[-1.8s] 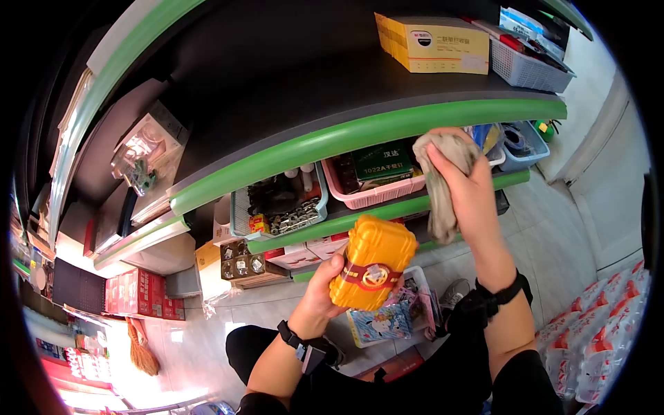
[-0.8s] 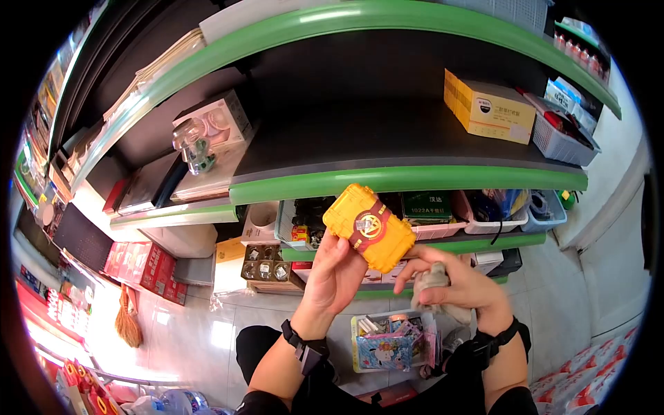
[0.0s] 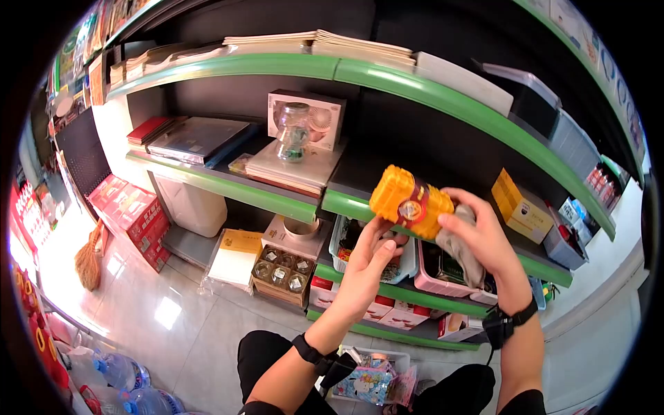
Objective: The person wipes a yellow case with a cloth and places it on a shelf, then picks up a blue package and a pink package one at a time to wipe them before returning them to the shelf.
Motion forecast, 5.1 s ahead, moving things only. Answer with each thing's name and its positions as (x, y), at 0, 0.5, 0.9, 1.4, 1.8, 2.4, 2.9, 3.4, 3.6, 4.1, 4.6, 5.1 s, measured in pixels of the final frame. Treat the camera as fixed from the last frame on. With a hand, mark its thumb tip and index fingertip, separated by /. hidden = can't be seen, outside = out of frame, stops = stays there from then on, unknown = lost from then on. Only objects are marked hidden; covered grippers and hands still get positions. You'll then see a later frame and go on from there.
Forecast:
yellow plastic case: (411, 202) (372, 168) (366, 171) stops
grey-beige cloth: (461, 244) (420, 203) (420, 204) (418, 203) (415, 203) (416, 204) (441, 289) (460, 344) (466, 340) (459, 336) (460, 330) (513, 298)
blue striped cartoon package: (366, 384) (366, 384) (366, 384) (366, 384) (366, 384) (366, 384) (366, 384) (366, 384) (366, 384) (368, 383) (387, 374) (430, 305)
left hand: (389, 244)/(387, 214) (349, 239)/(357, 219) (353, 239)/(363, 221) (360, 241)/(369, 225) (359, 240)/(368, 225) (362, 240)/(372, 227) (401, 268)/(404, 251) (438, 321)/(442, 315) (422, 341)/(427, 330) (356, 380)/(366, 366) (386, 376)/(389, 370) (421, 319)/(428, 307)
right hand: (441, 219)/(441, 198) (391, 175)/(399, 159) (389, 176)/(394, 159) (389, 171)/(395, 159) (388, 172)/(392, 155) (389, 177)/(388, 158) (432, 255)/(420, 254) (452, 323)/(440, 321) (474, 309)/(458, 314) (466, 321)/(457, 318) (466, 314)/(454, 313) (509, 315)/(526, 284)

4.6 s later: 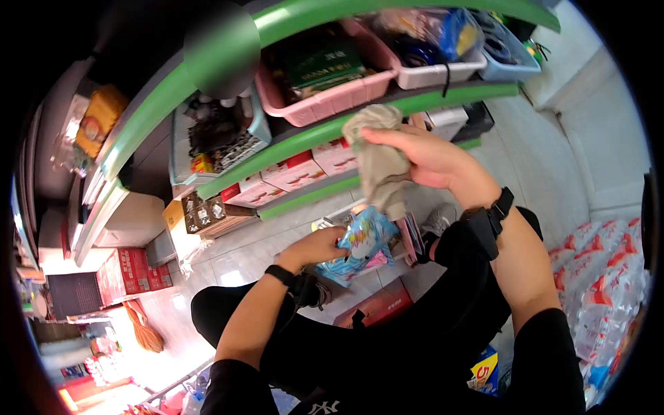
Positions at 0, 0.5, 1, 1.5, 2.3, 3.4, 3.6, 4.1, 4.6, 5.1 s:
grey-beige cloth: (380, 161) (232, 81) (208, 198) (260, 68) (224, 146) (279, 72) (339, 28) (219, 206) (245, 123) (261, 86)
blue striped cartoon package: (358, 245) (279, 162) (257, 154) (311, 180) (325, 208) (312, 184) (321, 185) (307, 145) (319, 202) (310, 183)
left hand: (348, 255)/(351, 242) (235, 217)/(263, 174) (174, 182)/(242, 149) (297, 246)/(278, 157) (322, 243)/(300, 165) (296, 250)/(301, 187) (281, 264)/(300, 193) (297, 216)/(288, 171) (320, 225)/(323, 195) (291, 206)/(286, 163)
right hand: (367, 130)/(355, 137) (233, 179)/outside (237, 211)/(192, 191) (279, 84)/(269, 41) (256, 159)/(224, 115) (292, 85)/(288, 40) (337, 37)/(357, 6) (261, 226)/(215, 175) (262, 139)/(255, 85) (277, 123)/(272, 20)

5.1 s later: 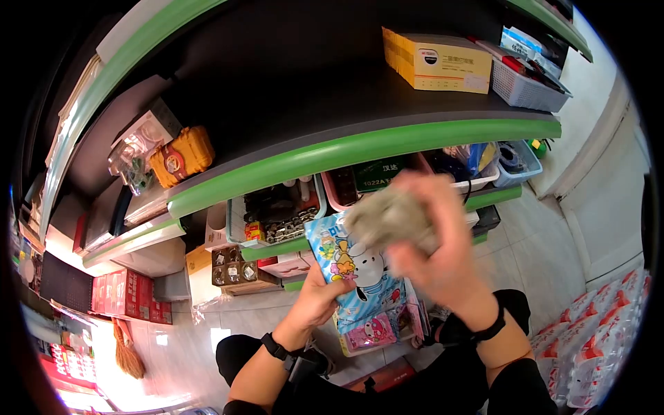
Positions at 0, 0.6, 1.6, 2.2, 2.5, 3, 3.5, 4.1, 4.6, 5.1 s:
grey-beige cloth: (390, 220) (372, 231) (383, 248) (363, 248) (327, 298) (361, 235) (406, 217) (395, 210) (422, 208) (392, 211)
blue striped cartoon package: (360, 270) (361, 285) (310, 237) (350, 292) (351, 266) (381, 323) (357, 283) (373, 299) (332, 271) (348, 289)
left hand: (352, 286)/(350, 253) (356, 294)/(360, 259) (325, 288)/(312, 249) (308, 241)/(369, 240) (291, 253)/(346, 248) (389, 303)/(367, 247) (336, 291)/(351, 257) (356, 322)/(362, 260) (299, 275)/(337, 242) (313, 292)/(348, 260)
right hand: (392, 243)/(406, 182) (373, 247)/(383, 210) (386, 211)/(365, 207) (366, 258)/(378, 226) (334, 312)/(337, 281) (361, 248)/(376, 222) (398, 220)/(409, 205) (393, 205)/(405, 198) (408, 207)/(414, 184) (382, 213)/(396, 196)

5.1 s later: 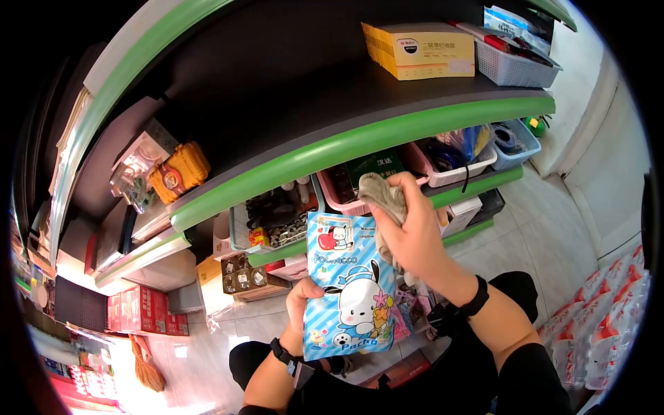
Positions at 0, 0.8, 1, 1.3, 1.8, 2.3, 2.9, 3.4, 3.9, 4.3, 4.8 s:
grey-beige cloth: (383, 204) (380, 214) (386, 199) (406, 217) (387, 254) (353, 283) (395, 224) (405, 210) (315, 281) (309, 280) (335, 238)
blue striped cartoon package: (349, 286) (340, 283) (344, 288) (314, 265) (314, 244) (328, 245) (341, 265) (342, 261) (326, 246) (319, 247) (337, 274)
left hand: (315, 292)/(347, 258) (308, 282)/(348, 243) (312, 282)/(356, 250) (276, 271)/(310, 231) (288, 255)/(294, 224) (297, 250)/(342, 236) (311, 252)/(343, 236) (316, 249)/(344, 235) (284, 253)/(321, 237) (290, 257)/(324, 239) (306, 283)/(340, 254)
right hand: (374, 207)/(385, 190) (376, 228)/(383, 200) (384, 208)/(393, 184) (390, 192)/(381, 177) (355, 246)/(352, 223) (337, 299)/(331, 264) (383, 203)/(381, 180) (404, 182)/(398, 160) (331, 309)/(318, 248) (326, 310)/(304, 248) (345, 257)/(336, 199)

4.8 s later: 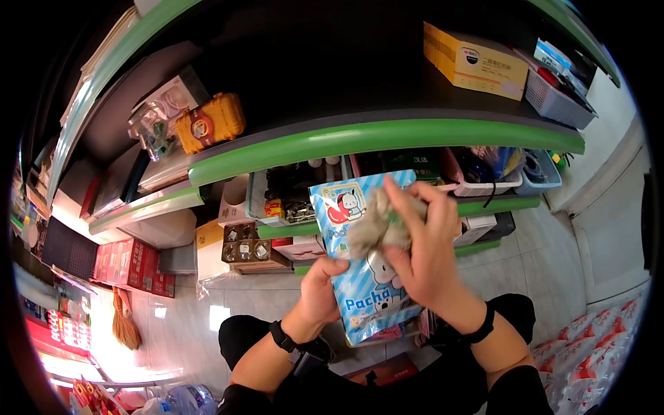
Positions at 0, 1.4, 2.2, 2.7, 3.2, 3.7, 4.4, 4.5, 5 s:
grey-beige cloth: (381, 223) (429, 186) (385, 223) (388, 233) (409, 209) (470, 181) (459, 184) (478, 190) (418, 218)
blue striped cartoon package: (366, 261) (385, 264) (400, 281) (386, 284) (393, 287) (373, 251) (381, 269) (369, 253) (380, 253)
left hand: (333, 265)/(372, 241) (360, 278)/(385, 249) (400, 303)/(413, 259) (382, 270)/(387, 246) (395, 292)/(396, 251) (360, 263)/(361, 231) (356, 281)/(366, 243) (343, 266)/(357, 240) (381, 289)/(369, 239)
right hand: (384, 244)/(393, 182) (435, 191)/(438, 157) (395, 233)/(397, 201) (395, 247)/(396, 198) (408, 216)/(422, 187) (472, 180)/(469, 164) (462, 164)/(470, 166) (489, 159)/(471, 169) (421, 204)/(424, 203)

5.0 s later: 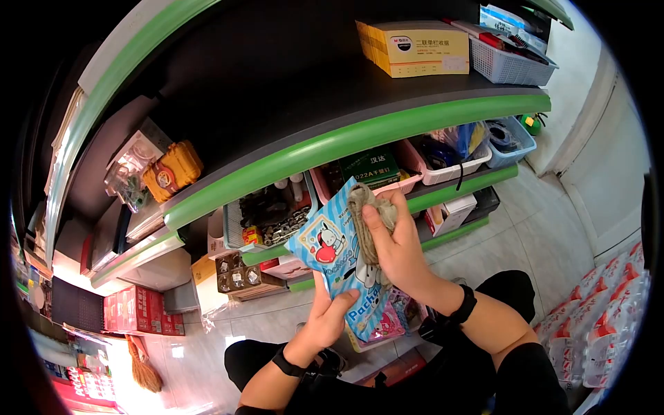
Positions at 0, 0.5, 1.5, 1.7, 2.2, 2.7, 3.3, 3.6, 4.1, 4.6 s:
grey-beige cloth: (370, 221) (402, 210) (341, 263) (324, 278) (357, 225) (398, 188) (368, 219) (404, 184) (359, 232) (397, 182)
blue striped cartoon package: (344, 261) (306, 246) (333, 284) (340, 290) (371, 309) (341, 279) (364, 298) (344, 275) (328, 282) (330, 276)
left hand: (352, 296)/(332, 249) (294, 280)/(299, 240) (299, 248)/(349, 235) (307, 255)/(355, 243) (370, 302)/(369, 259) (311, 271)/(349, 249) (350, 322)/(362, 269) (305, 280)/(345, 250) (288, 294)/(326, 256) (283, 277)/(328, 240)
right hand: (368, 208)/(376, 204) (403, 171)/(377, 184) (336, 263)/(352, 244) (319, 284)/(335, 260) (347, 224)/(367, 210) (387, 185)/(403, 179) (361, 212)/(379, 202) (398, 170)/(413, 172) (346, 228)/(366, 215) (391, 171)/(409, 171)

